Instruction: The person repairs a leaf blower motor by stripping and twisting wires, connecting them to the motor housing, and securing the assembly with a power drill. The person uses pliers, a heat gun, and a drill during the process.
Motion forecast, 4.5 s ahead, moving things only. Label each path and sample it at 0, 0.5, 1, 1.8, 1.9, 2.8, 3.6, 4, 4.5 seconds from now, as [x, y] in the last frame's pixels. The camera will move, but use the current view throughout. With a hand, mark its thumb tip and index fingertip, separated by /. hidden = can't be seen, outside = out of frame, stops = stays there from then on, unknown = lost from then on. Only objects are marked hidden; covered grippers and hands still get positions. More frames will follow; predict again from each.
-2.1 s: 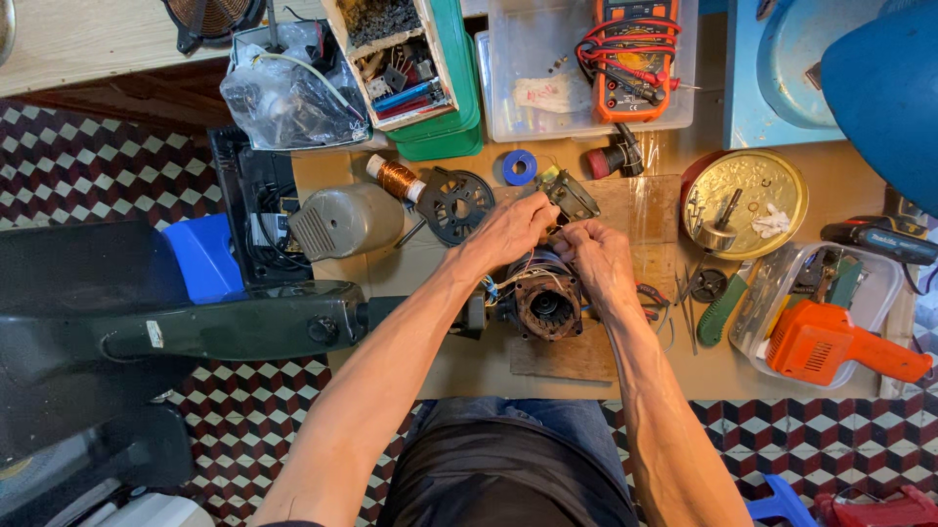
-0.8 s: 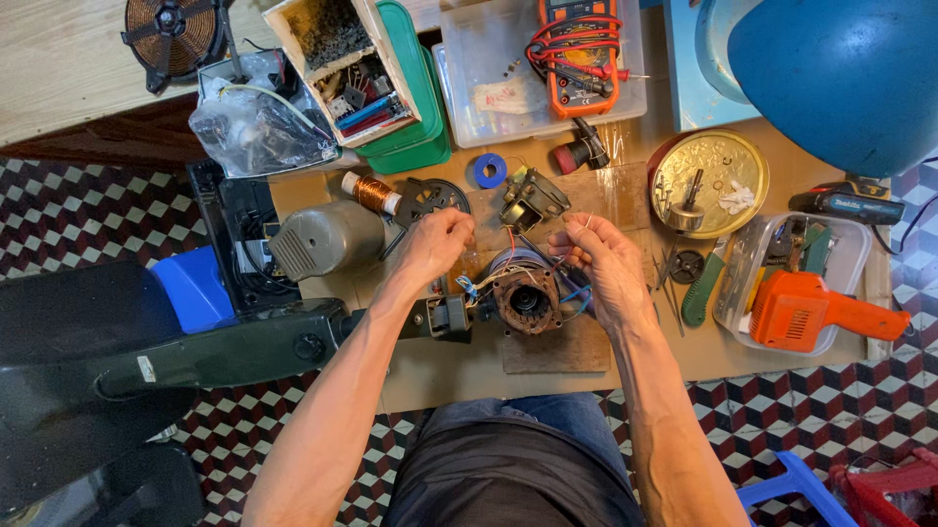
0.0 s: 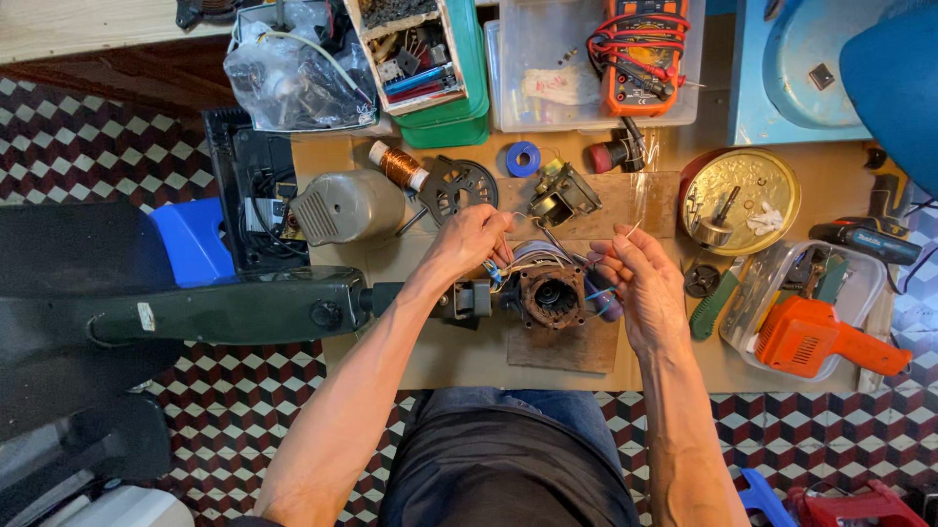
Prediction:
rusty electric motor with wires: [551, 293] [551, 303] [555, 304] [556, 287] [555, 287] [557, 301] [556, 301] [572, 310] [572, 310]
dark green fan stand: [201, 313] [195, 336] [192, 336] [196, 332] stops
left hand: [505, 218]/[507, 234] [525, 252]/[497, 258] [510, 257]/[506, 259] [495, 240]/[498, 243] [497, 239]/[501, 242] [493, 243]/[496, 258] [488, 254]/[493, 246] [499, 274]/[493, 249] [521, 363]/[515, 337]
right hand: [623, 239]/[619, 228] [620, 310]/[645, 281] [584, 359]/[616, 319] [585, 388]/[611, 351] [586, 391]/[611, 353] [567, 383]/[586, 348] [581, 401]/[579, 377] [698, 391]/[683, 393] [689, 341]/[686, 331]

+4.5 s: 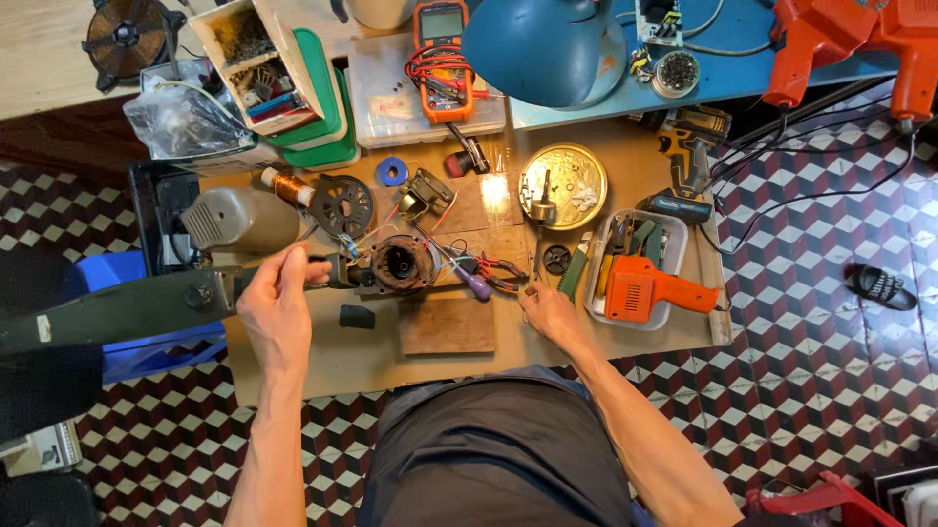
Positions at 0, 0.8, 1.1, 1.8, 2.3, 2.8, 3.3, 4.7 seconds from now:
left hand: [297, 253]/[309, 248] [431, 287]/[453, 294] [455, 303]/[459, 294] [421, 304]/[414, 295] [371, 311]/[366, 290] [373, 286]/[363, 278] [408, 273]/[407, 272] [333, 235]/[348, 225]
right hand: [525, 298]/[530, 295] [614, 279]/[611, 273] [663, 256]/[663, 246] [525, 265]/[525, 250] [487, 277]/[487, 262] [441, 274]/[437, 266] [422, 270]/[410, 265] [543, 253]/[525, 260]

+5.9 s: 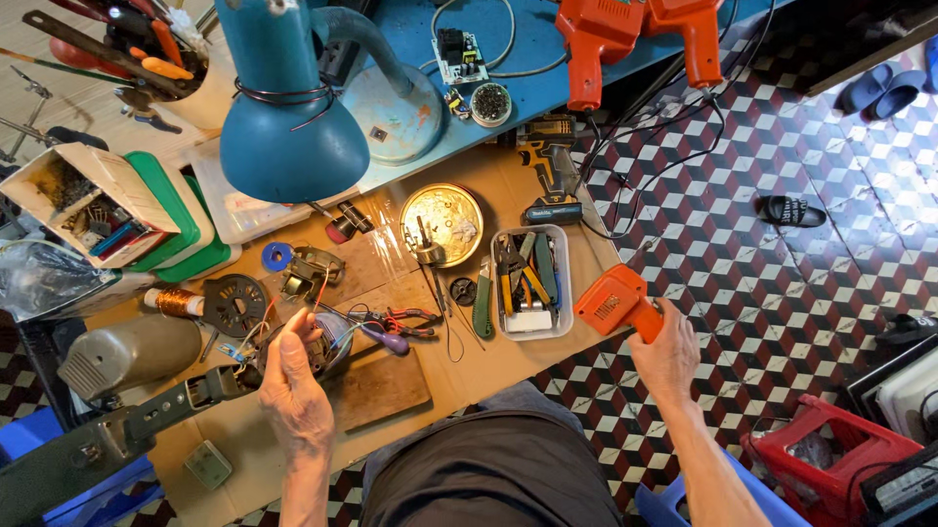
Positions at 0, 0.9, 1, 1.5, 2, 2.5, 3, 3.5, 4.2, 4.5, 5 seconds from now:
orange-handled cutting pliers: [529, 275] [529, 275] [529, 275] [535, 272] [540, 273] [540, 273] [536, 267] [541, 275] [448, 320] [352, 374] [333, 354]
left hand: [286, 338]/[302, 313] [342, 332]/[336, 310] [339, 331]/[332, 309] [345, 328]/[335, 308] [370, 336]/[349, 313] [383, 336]/[367, 312] [402, 341]/[389, 319] [436, 344]/[431, 325] [408, 318]/[428, 299] [292, 390]/[324, 372] [261, 327]/[274, 322]
right hand: [638, 334]/[661, 298] [529, 278]/[549, 257] [517, 270]/[544, 252] [533, 289]/[542, 287] [559, 260]/[557, 250] [552, 251]/[557, 258] [538, 282]/[547, 285] [556, 282]/[569, 288] [470, 357]/[465, 332] [346, 407]/[365, 429] [301, 381]/[332, 399]

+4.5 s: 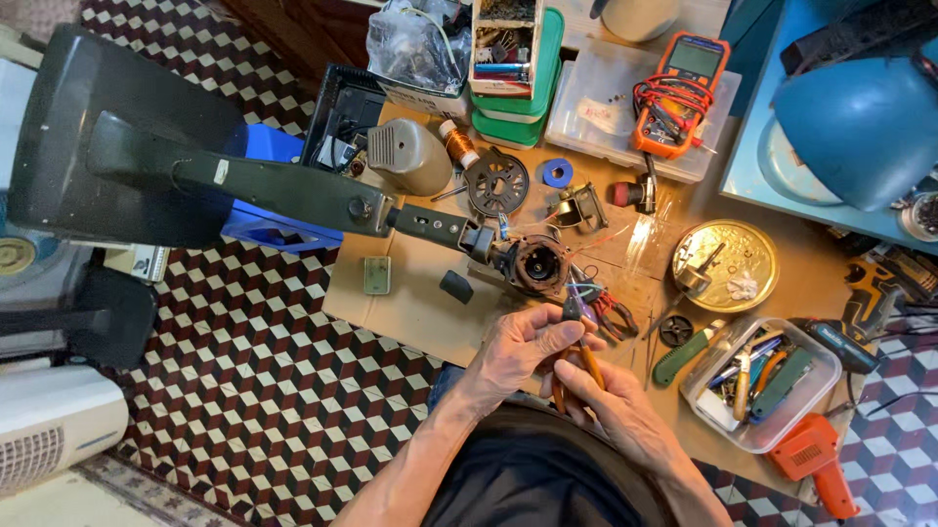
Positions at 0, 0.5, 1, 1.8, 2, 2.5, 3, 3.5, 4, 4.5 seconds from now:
rusty electric motor with wires: [538, 265] [531, 279] [537, 278] [528, 276] [526, 274] [528, 276] [540, 281] [543, 294] stops
dark green fan stand: [259, 181] [259, 181] [259, 181] [259, 181] [259, 181] [259, 181] [259, 181] [264, 205] [268, 213] [268, 213]
orange-handled cutting pliers: [575, 343] [545, 309] [537, 299] [539, 290] [539, 286] [538, 287] [538, 294] [605, 406] [720, 390] [754, 394]
left hand: [571, 329]/[588, 331] [502, 238]/[501, 239] [507, 240]/[510, 245] [503, 238]/[510, 240] [502, 239]/[510, 240] [502, 240]/[509, 243] [504, 236]/[509, 240] [511, 259]/[515, 259] [511, 210]/[505, 204] [506, 264]/[515, 255]
right hand: [563, 368]/[553, 395] [521, 311]/[526, 343] [517, 291]/[520, 317] [514, 279]/[518, 311] [514, 278]/[519, 307] [511, 276]/[526, 311] [509, 278]/[523, 309] [587, 384]/[571, 406] [694, 381]/[698, 408] [527, 295]/[588, 283]

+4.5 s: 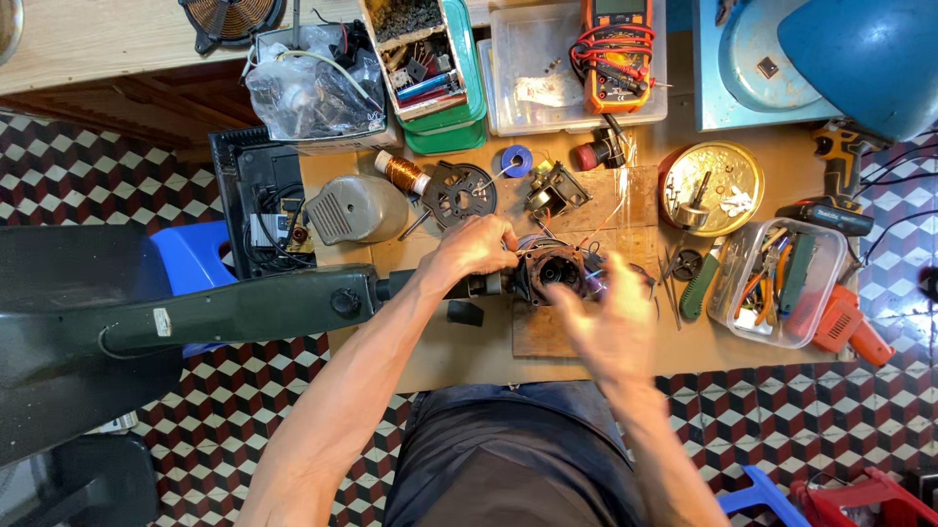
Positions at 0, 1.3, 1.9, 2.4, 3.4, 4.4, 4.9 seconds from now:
rusty electric motor with wires: [554, 272] [565, 277] [564, 270] [564, 274] [584, 270] [627, 279] [624, 274]
left hand: [512, 263]/[513, 246] [525, 254]/[521, 255] [521, 248]/[517, 249] [518, 252]/[514, 250] [582, 309]/[601, 228] [624, 318]/[653, 233] [620, 307]/[642, 229]
right hand: [557, 293]/[615, 256] [533, 286]/[597, 243] [533, 276]/[594, 236] [539, 292]/[618, 251] [618, 287]/[606, 273] [643, 275]/[604, 263] [657, 267]/[610, 252]

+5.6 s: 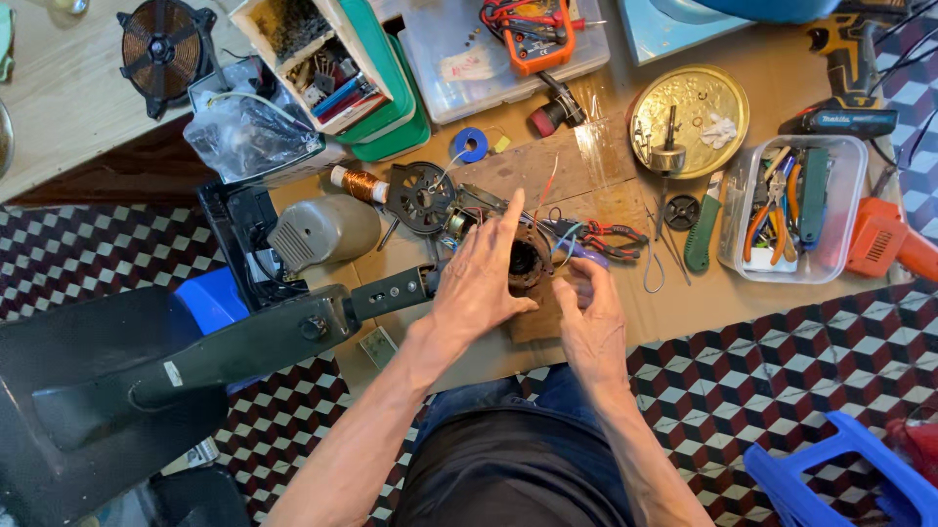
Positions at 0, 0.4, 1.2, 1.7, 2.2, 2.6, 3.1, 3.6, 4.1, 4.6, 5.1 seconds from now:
rusty electric motor with wires: [525, 259] [504, 268] [501, 265] [485, 263] [490, 258] [494, 257] [501, 259] [504, 263] [506, 263] [499, 254] [507, 260]
dark green fan stand: [213, 357] [213, 357] [207, 358] [185, 360] [188, 357] [195, 355] [214, 352] [221, 349] [214, 329] stops
left hand: [536, 307]/[509, 188] [410, 339]/[386, 259] [446, 292]/[467, 301] [430, 325]/[446, 264] [443, 331]/[436, 250] [454, 328]/[434, 247] [461, 328]/[443, 254] [460, 336]/[444, 259] [469, 341]/[439, 259] [499, 289]/[476, 234] [506, 297]/[486, 238]
right hand: [559, 280]/[573, 259] [481, 289]/[540, 243] [486, 284]/[533, 232] [469, 284]/[515, 230] [473, 281]/[518, 236] [473, 278]/[525, 239] [478, 284]/[531, 247] [481, 290]/[535, 254] [487, 291]/[538, 254] [483, 288]/[538, 250] [493, 294]/[544, 257]

